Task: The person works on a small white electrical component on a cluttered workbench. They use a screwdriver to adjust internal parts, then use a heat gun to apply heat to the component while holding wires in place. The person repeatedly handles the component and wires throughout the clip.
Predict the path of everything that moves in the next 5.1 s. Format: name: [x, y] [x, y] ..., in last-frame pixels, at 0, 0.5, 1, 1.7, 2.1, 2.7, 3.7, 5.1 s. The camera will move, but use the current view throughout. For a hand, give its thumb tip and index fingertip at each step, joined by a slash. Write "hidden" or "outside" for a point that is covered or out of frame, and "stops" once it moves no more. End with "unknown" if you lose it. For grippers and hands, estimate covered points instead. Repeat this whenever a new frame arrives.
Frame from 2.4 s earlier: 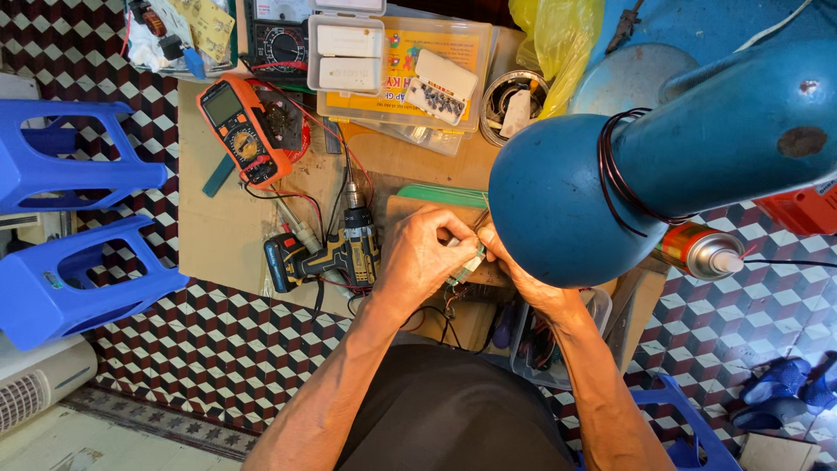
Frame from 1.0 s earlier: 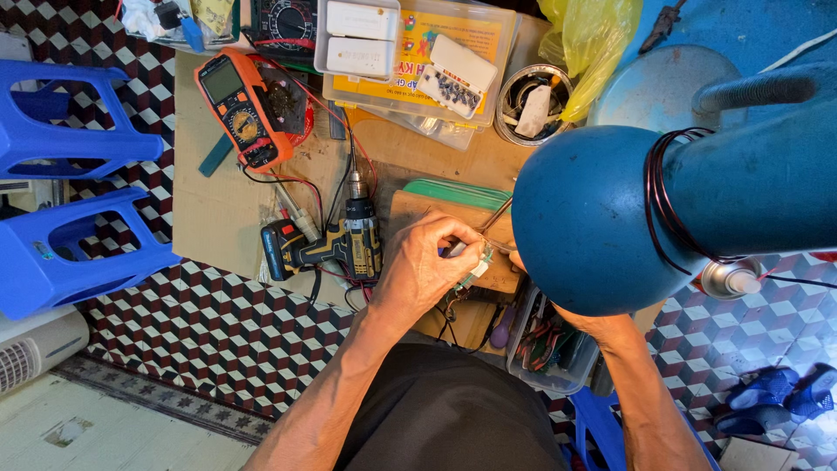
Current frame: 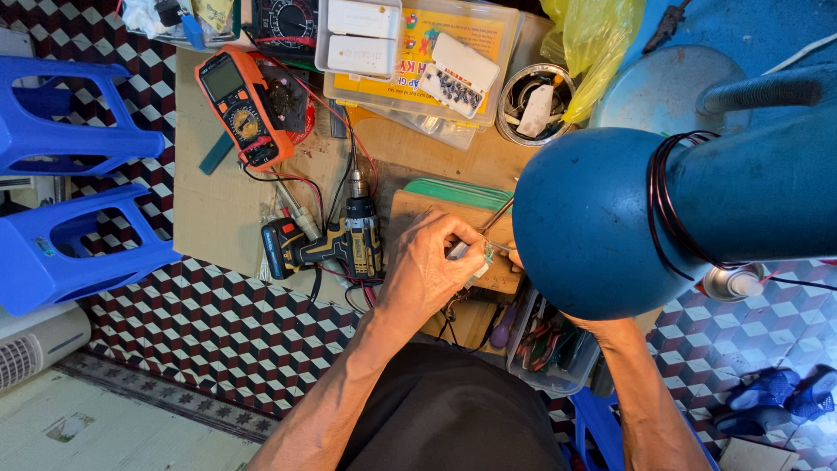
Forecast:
left hand: [478, 249]/[472, 242] [479, 249]/[467, 241] [477, 243]/[467, 237] [474, 251]/[477, 236] [473, 254]/[485, 239] [467, 257]/[484, 242] [473, 246]/[483, 228] [332, 241]/[342, 247]
right hand: [523, 269]/[522, 254] [523, 270]/[522, 255] [528, 271]/[525, 256] [530, 267]/[528, 257] [534, 263]/[524, 255] [534, 265]/[528, 259] [530, 263]/[529, 254] [523, 247]/[526, 265]

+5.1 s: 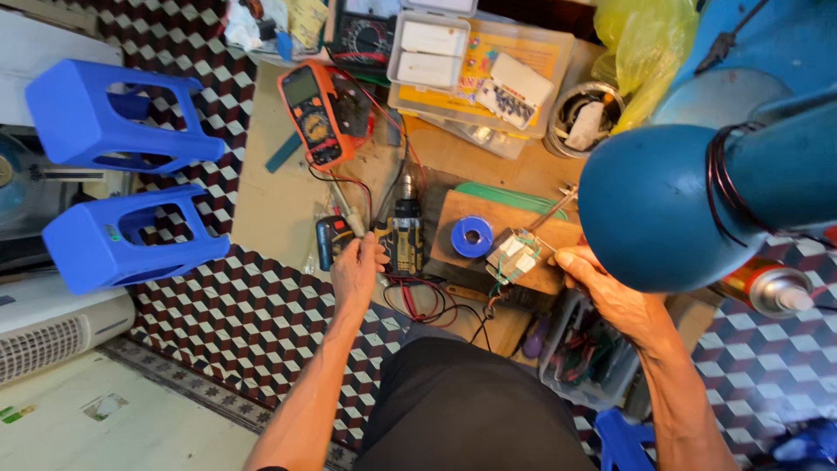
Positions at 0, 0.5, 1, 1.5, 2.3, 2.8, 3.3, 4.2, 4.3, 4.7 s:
looped white wire: hidden hidden hidden hidden hidden hidden [637, 424] [473, 224] [472, 206] [383, 126]
left hand: [374, 238]/[381, 246] [534, 340]/[538, 332] [567, 336]/[577, 318] [554, 385]/[578, 374] [614, 374]/[622, 355] [629, 373]/[626, 346] [631, 393]/[627, 375] [483, 254]/[493, 226] [485, 226]/[496, 212] [426, 149]/[427, 140]
right hand: [561, 254]/[562, 273] [570, 262]/[562, 265] [574, 273]/[552, 252] [574, 269]/[554, 252] [576, 276]/[563, 253] [583, 277]/[567, 256] [577, 261]/[569, 264] stops

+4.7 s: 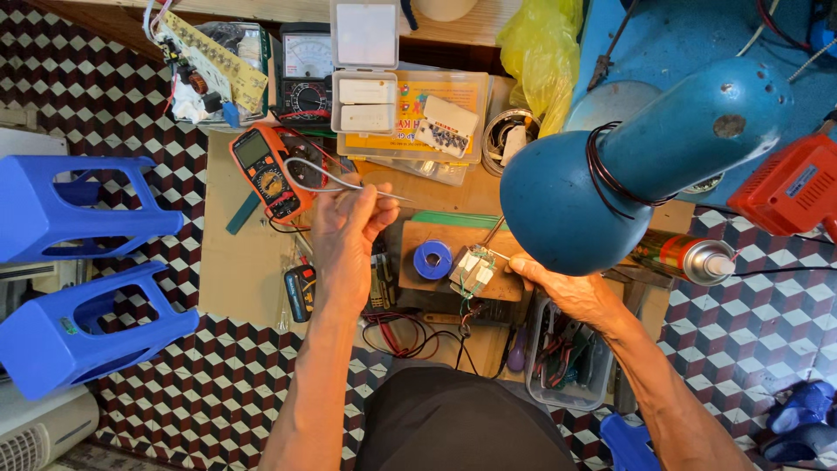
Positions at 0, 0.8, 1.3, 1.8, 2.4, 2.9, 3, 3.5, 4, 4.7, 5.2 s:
looped white wire: [327, 178] [411, 197] [433, 212] [434, 211] [434, 209] [433, 209] [433, 209] [432, 210] [432, 209] [424, 209] [430, 204]
left hand: [368, 191]/[368, 183] [451, 228]/[447, 219] [469, 237]/[469, 241] [469, 235]/[466, 233] [470, 234]/[467, 232] [467, 234]/[465, 230] [467, 233]/[465, 230] [465, 233]/[465, 230] [466, 235]/[465, 230] [461, 236]/[458, 231] [468, 229]/[465, 223]
right hand: [519, 261]/[519, 268] [517, 258]/[521, 269] [519, 260]/[528, 279] [522, 261]/[530, 276] [522, 259]/[527, 273] [522, 264]/[512, 276] [521, 265]/[510, 275] [519, 261]/[513, 270] [517, 263]/[517, 271] [559, 318]/[556, 308] [638, 357]/[639, 349]

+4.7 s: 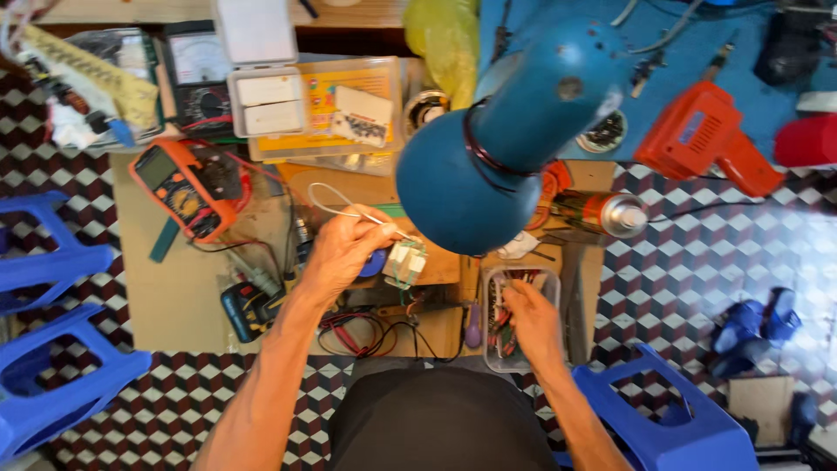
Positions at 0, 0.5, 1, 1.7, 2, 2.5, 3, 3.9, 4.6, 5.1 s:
looped white wire: [345, 207] [351, 200] [357, 200] [353, 203] [354, 198] [360, 196] [360, 198] [348, 197] [342, 202] [336, 203]
right hand: [507, 289]/[505, 279] [586, 311]/[587, 303] [375, 343]/[377, 325] [360, 282]/[354, 286] [396, 307]/[393, 300] [473, 322]/[462, 295] [450, 255]/[454, 262] [469, 264]/[464, 251] [718, 186]/[749, 158] [730, 177]/[746, 125]

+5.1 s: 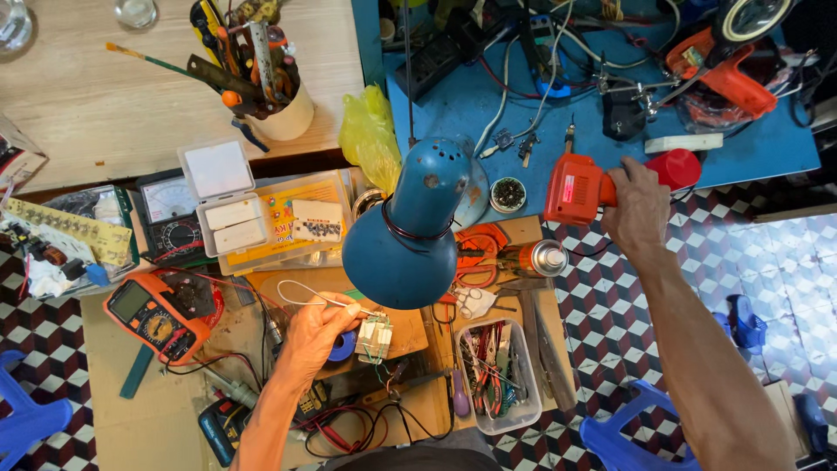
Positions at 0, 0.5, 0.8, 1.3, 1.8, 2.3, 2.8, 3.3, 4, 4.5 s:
looped white wire: [313, 296] [314, 290] [316, 289] [314, 290] [316, 289] [316, 288] [316, 288] [316, 288] [316, 291] [328, 286]
orange soldering gun: [583, 190] [628, 283] [567, 289] [539, 255] [539, 257] [535, 257] [542, 258] [541, 258] [528, 259] [540, 253]
right hand: [617, 208]/[611, 170] [576, 305]/[587, 293] [519, 279]/[520, 283] [502, 245]/[495, 260] [501, 249]/[497, 256] [497, 251]/[496, 259] [505, 251]/[503, 263] [503, 252]/[499, 263] [494, 245]/[484, 262] [505, 237]/[501, 249]

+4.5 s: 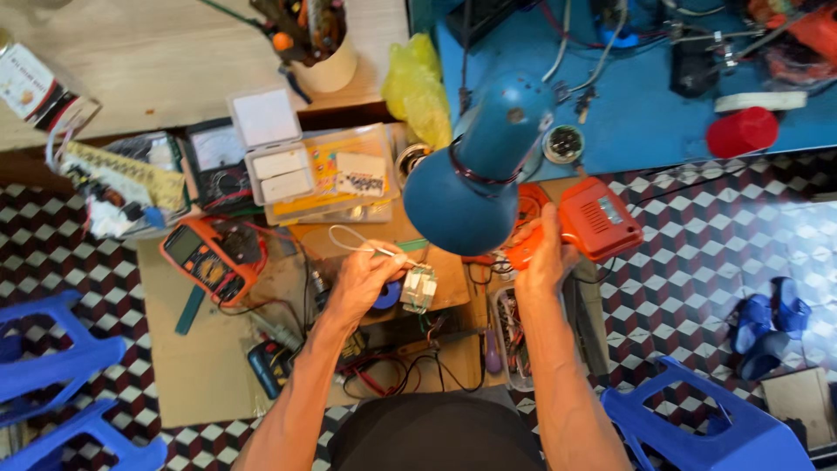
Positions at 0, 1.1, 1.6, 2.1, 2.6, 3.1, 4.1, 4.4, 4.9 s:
orange soldering gun: [590, 224] [539, 334] [533, 330] stops
right hand: [549, 206]/[542, 218] [499, 349]/[500, 350] [492, 345]/[494, 348] stops

